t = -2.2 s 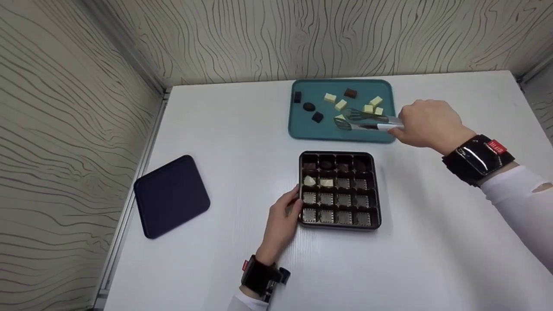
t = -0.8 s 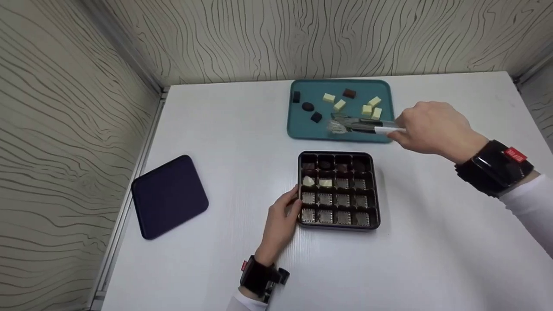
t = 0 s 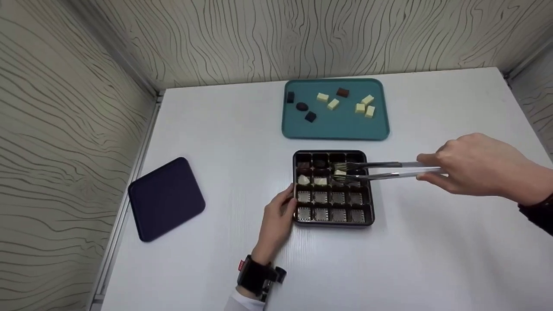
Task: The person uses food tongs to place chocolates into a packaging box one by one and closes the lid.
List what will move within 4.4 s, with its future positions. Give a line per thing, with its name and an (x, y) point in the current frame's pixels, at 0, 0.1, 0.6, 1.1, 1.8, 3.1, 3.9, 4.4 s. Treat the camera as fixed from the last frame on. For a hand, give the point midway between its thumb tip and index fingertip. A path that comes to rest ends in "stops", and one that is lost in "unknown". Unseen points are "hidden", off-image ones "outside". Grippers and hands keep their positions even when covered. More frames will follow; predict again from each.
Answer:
metal food tongs: (393, 170) (392, 170) (388, 168) (389, 165) (425, 121) (396, 121) stops
white chocolate piece: (370, 111) (370, 111) (370, 111) (370, 111) (370, 111) (364, 114) (361, 120) (359, 119)
right hand: (433, 184) (430, 183) (421, 178) (424, 174) (450, 142) (423, 139) stops

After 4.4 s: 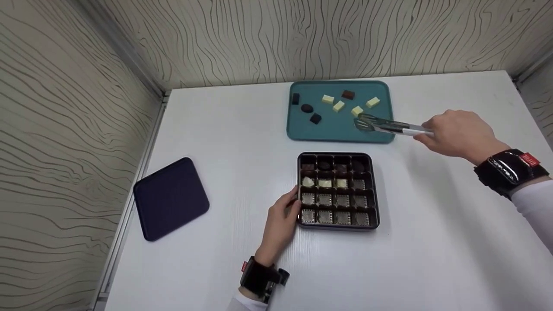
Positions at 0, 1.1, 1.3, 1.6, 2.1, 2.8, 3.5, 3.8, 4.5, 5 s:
metal food tongs: (402, 128) (420, 175) (419, 174) (417, 174) (412, 171) (418, 145) (397, 106) (386, 98) (378, 99) (379, 99)
white chocolate piece: (365, 122) (363, 176) (363, 177) (364, 177) (361, 178) (360, 183) stops
right hand: (428, 144) (458, 188) (462, 187) (461, 185) (454, 182) (455, 163) (422, 122) (412, 115) (402, 116) (403, 116)

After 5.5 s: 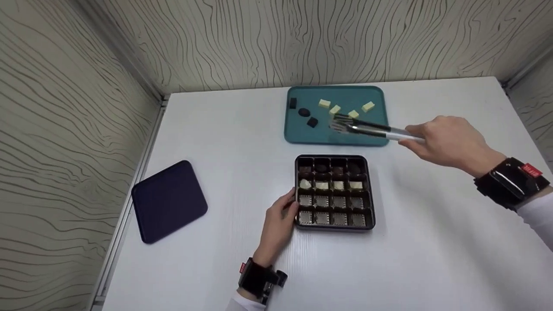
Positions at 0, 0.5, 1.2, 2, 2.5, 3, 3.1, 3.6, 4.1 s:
metal food tongs: (384, 131) (364, 178) (354, 192) (354, 181) (371, 143) (355, 130) (352, 128) (344, 127) (347, 128)
brown rectangular chocolate: (340, 123) (310, 172) (306, 198) stops
right hand: (410, 146) (399, 193) (388, 206) (387, 194) (396, 160) (381, 148) (378, 147) (370, 146) (371, 145)

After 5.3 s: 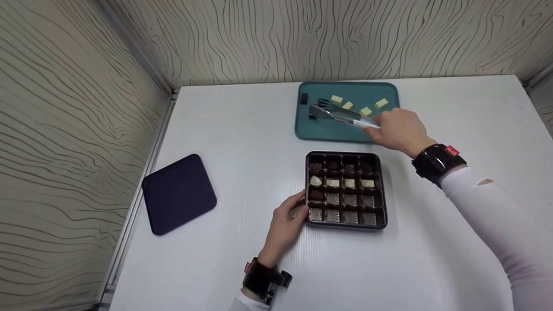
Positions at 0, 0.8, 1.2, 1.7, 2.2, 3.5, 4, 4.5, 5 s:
metal food tongs: (353, 117) (354, 130) (369, 125) (363, 125) (363, 126) (392, 189) (391, 195) (382, 189) (394, 184)
dark square chocolate: (314, 115) (321, 124) (330, 120) (330, 120) (333, 120) (336, 183) (335, 190) (334, 196) (333, 198)
right hand: (378, 140) (378, 148) (393, 144) (391, 146) (392, 148) (428, 206) (428, 210) (424, 204) (434, 198)

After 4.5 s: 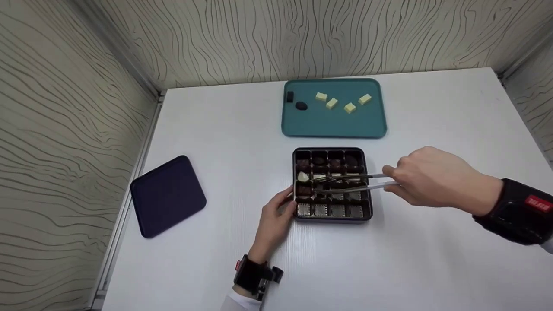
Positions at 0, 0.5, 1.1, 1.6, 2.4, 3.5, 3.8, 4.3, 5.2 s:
metal food tongs: (365, 181) (376, 176) (356, 123) (334, 104) (332, 112) (373, 139) (392, 168) (398, 191) (389, 201)
dark oval chocolate: (301, 105) (301, 105) (301, 105) (301, 105) (304, 108) (327, 136) (337, 161) (342, 182) (339, 191)
right hand: (404, 193) (413, 188) (387, 143) (363, 121) (360, 127) (401, 155) (425, 185) (434, 210) (420, 219)

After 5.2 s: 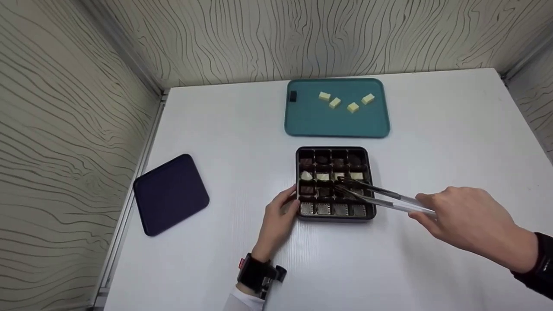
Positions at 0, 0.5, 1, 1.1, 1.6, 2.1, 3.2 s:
metal food tongs: (393, 200) (404, 176) (375, 134) (362, 125) (329, 100) (313, 97) (319, 99)
right hand: (424, 219) (435, 198) (401, 154) (391, 146) (355, 121) (334, 116) (341, 117)

